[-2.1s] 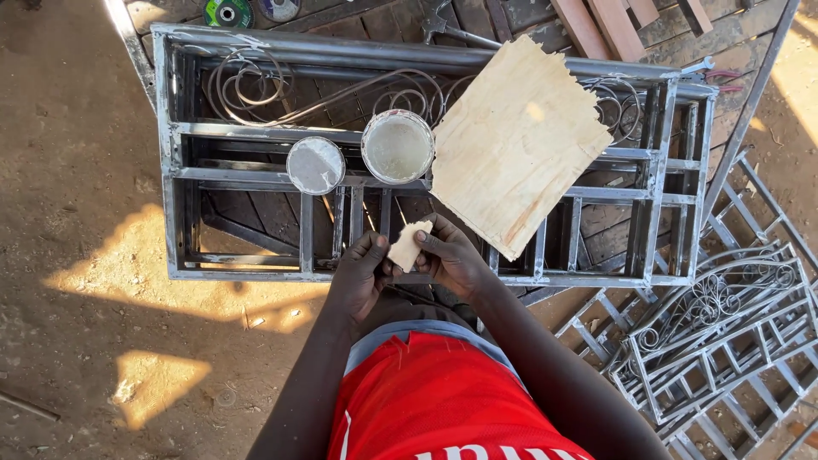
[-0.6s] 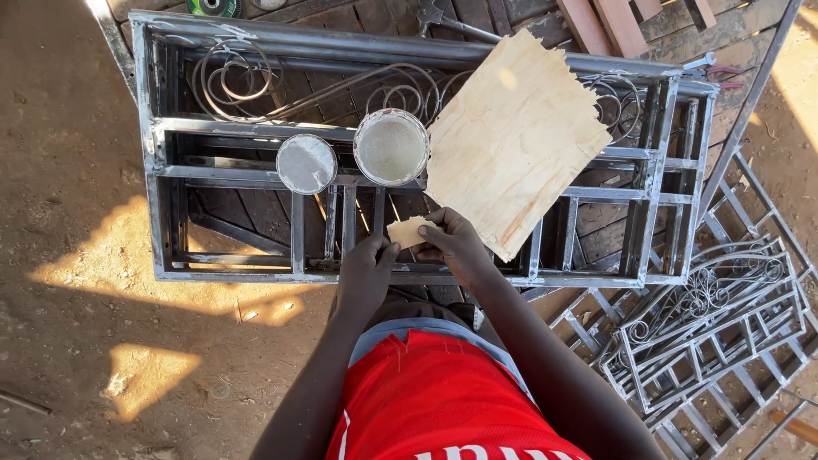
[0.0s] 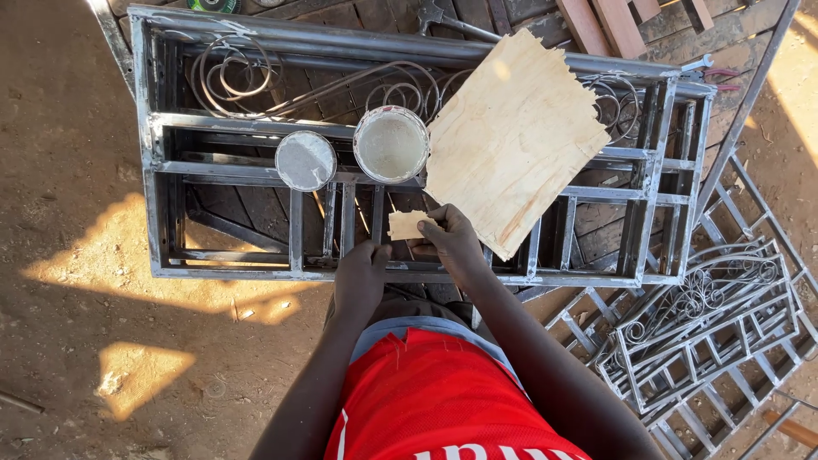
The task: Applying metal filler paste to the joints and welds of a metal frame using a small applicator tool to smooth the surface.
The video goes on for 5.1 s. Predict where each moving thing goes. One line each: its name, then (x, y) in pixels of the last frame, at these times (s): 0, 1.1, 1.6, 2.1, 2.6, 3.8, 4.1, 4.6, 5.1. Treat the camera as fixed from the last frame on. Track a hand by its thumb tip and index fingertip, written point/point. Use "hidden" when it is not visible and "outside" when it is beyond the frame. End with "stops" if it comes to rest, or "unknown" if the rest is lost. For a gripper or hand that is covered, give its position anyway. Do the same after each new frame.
small wooden spreader: (409, 225) (433, 195) (372, 135) (377, 145) (384, 158) (492, 112) (537, 143) (513, 163) (506, 182)
left hand: (383, 248)/(388, 251) (393, 197)/(338, 165) (410, 184)/(338, 128) (410, 183)/(341, 130) (404, 178)/(341, 133) (403, 184)/(348, 137) (385, 208)/(362, 195) (465, 201)/(459, 213) (480, 197)/(479, 206)
right hand: (422, 223)/(423, 219) (448, 194)/(444, 171) (385, 129)/(382, 128) (390, 141)/(388, 144) (384, 154)/(386, 151) (515, 111)/(498, 99) (557, 147)/(547, 135) (513, 180)/(518, 183) (500, 211)/(503, 206)

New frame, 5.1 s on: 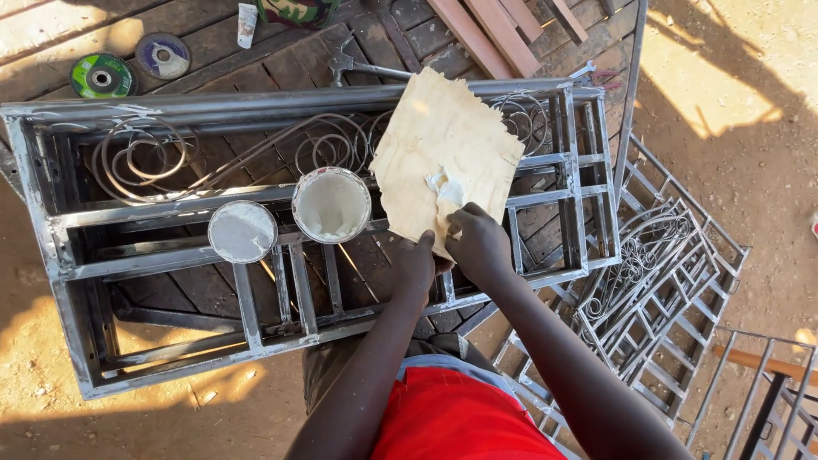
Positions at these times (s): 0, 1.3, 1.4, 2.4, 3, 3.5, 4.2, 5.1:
small wooden spreader: (449, 210) hidden hidden (335, 206) (332, 205) (370, 196) (455, 185) (467, 209)
purple tin of filler paste: (332, 206) (318, 211) (316, 211) (318, 208) (324, 208) (329, 206) stops
left hand: (428, 229)/(429, 236) (301, 235)/(328, 251) stops
right hand: (450, 238)/(451, 233) (346, 200)/(339, 199) (345, 204)/(343, 204) (338, 199)/(341, 196) (350, 202)/(353, 195) (386, 199)/(383, 191) (468, 188)/(467, 182) (474, 215)/(482, 205)

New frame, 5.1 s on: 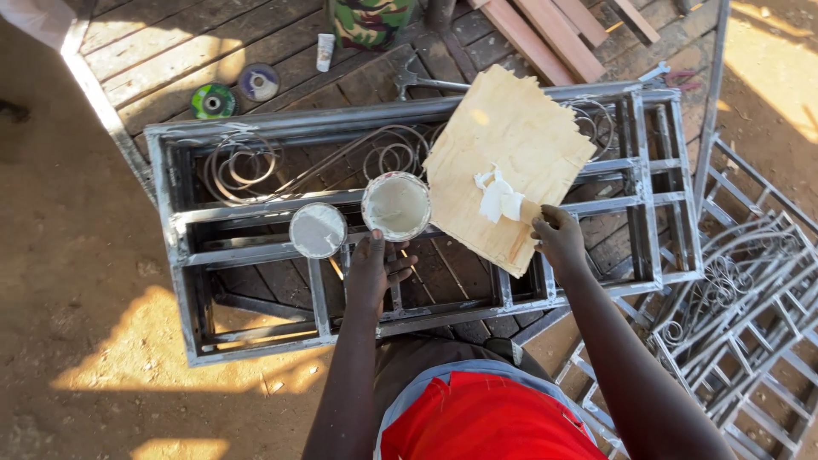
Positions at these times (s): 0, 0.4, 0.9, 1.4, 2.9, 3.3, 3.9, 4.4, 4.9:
round metal tin lid: (318, 230) (318, 230) (323, 227) (416, 259) (396, 203) (397, 206) (395, 204) (398, 204) (399, 197)
left hand: (374, 231)/(392, 244) (349, 232)/(345, 243) (360, 237)/(294, 208) (428, 266)/(394, 219) (373, 206)/(364, 217) (367, 206)/(366, 219) (374, 180)/(370, 198) (377, 195)/(369, 194) (427, 232)/(403, 159)
right hand: (534, 218)/(543, 209) (548, 220)/(559, 207) (476, 246)/(476, 225) (401, 323)/(419, 210) (410, 197)/(414, 184) (412, 195)/(415, 184) (404, 179)/(408, 180) (403, 186)/(411, 180) (450, 209)/(450, 205)

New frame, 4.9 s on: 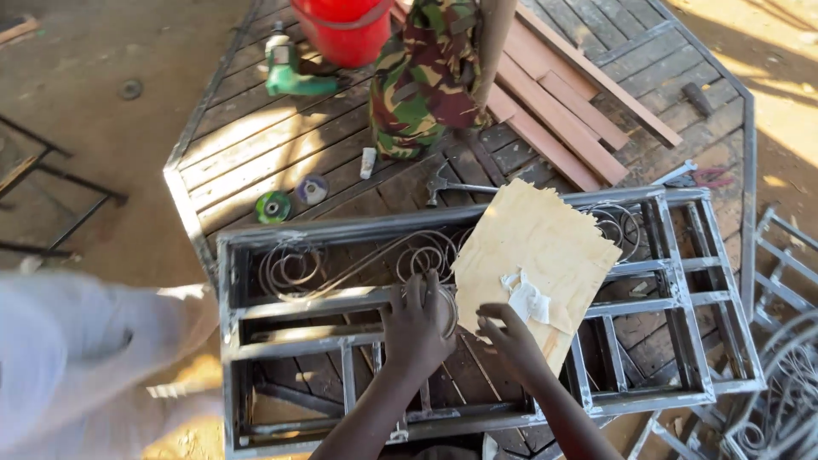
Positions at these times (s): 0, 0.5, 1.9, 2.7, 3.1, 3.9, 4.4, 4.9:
small wooden spreader: (553, 314) (553, 314) (562, 307) (617, 360) (621, 313) (613, 326) (617, 330) (633, 322)
jagged plywood board: (534, 267) (534, 267) (537, 264) (566, 251) (538, 284) (514, 282) (517, 285) (525, 293)
purple tin of filler paste: (427, 310) (319, 162) (324, 174) stops
round metal tin lid: (428, 308) (315, 157) stops
left hand: (455, 339)/(432, 274) (337, 167)/(302, 128) (508, 310)/(507, 333) (565, 320)/(554, 326) (525, 350)/(531, 350) (461, 325)/(432, 339) (520, 354)/(486, 363) (521, 355)/(520, 348)
right hand: (477, 318)/(478, 311) (446, 293)/(444, 291) (572, 318)/(581, 312) (619, 378)/(616, 367) (645, 331)/(641, 313) (631, 342)/(626, 329) (631, 344)/(629, 339) (656, 336)/(653, 323)

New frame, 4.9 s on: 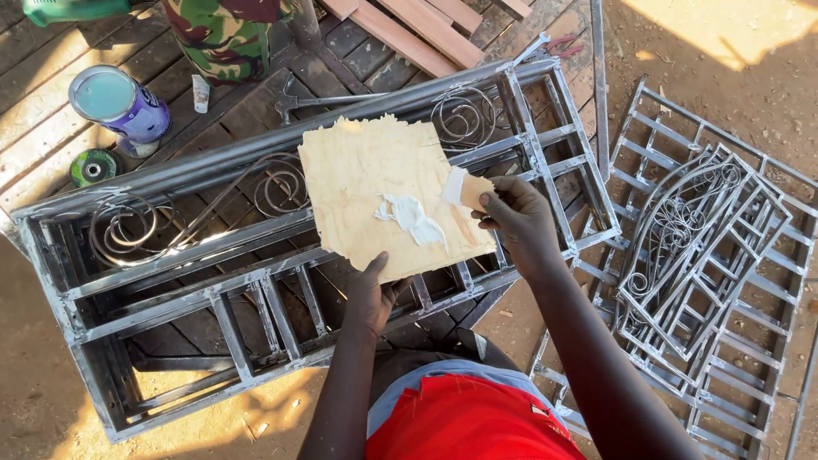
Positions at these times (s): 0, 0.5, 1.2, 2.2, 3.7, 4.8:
small wooden spreader: (469, 190) (479, 182) (495, 174) (403, 238) (428, 304) (410, 324)
jagged plywood board: (390, 194) (392, 198) (383, 208) (340, 229) (379, 226) (356, 242)
left hand: (384, 253)/(390, 248) (377, 260)/(372, 255) (391, 269)/(364, 274) (375, 297)/(370, 280) (345, 296)/(366, 277) (330, 307)/(354, 291)
right hand: (483, 196)/(484, 185) (491, 189)/(494, 187) (507, 189)/(507, 189) (420, 246)/(429, 246) (456, 313)/(466, 335) (434, 341)/(455, 349)

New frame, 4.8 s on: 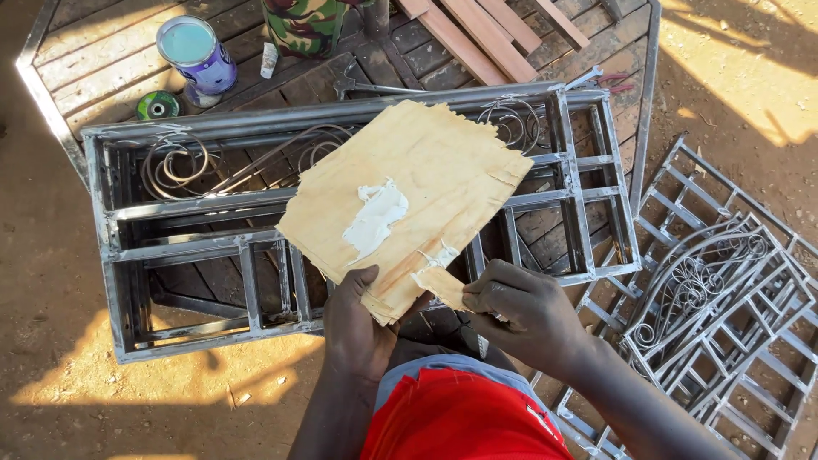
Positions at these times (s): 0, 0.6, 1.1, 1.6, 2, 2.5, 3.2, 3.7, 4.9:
small wooden spreader: (441, 285) (484, 286) (502, 250) (471, 277) (495, 268) (494, 243) (457, 282) (474, 235) (440, 245)
jagged plywood board: (404, 202) (420, 209) (397, 189) (403, 201) (402, 197) (401, 205) (395, 206) (415, 200) (402, 197)
left hand: (370, 254)/(390, 250) (400, 258)/(400, 254) (390, 286)/(381, 260) (397, 291)/(395, 276) (412, 277)/(390, 275) (399, 295)/(397, 277) (396, 299)/(387, 284) (420, 314)/(416, 294) (419, 318)/(428, 306)
right hand: (461, 305)/(480, 316) (509, 300)/(511, 296) (515, 239)/(505, 234) (471, 268)/(463, 262) (510, 257)/(499, 245) (493, 248)/(512, 243) (473, 292)/(460, 285) (477, 238)/(471, 234) (434, 249)/(430, 247)

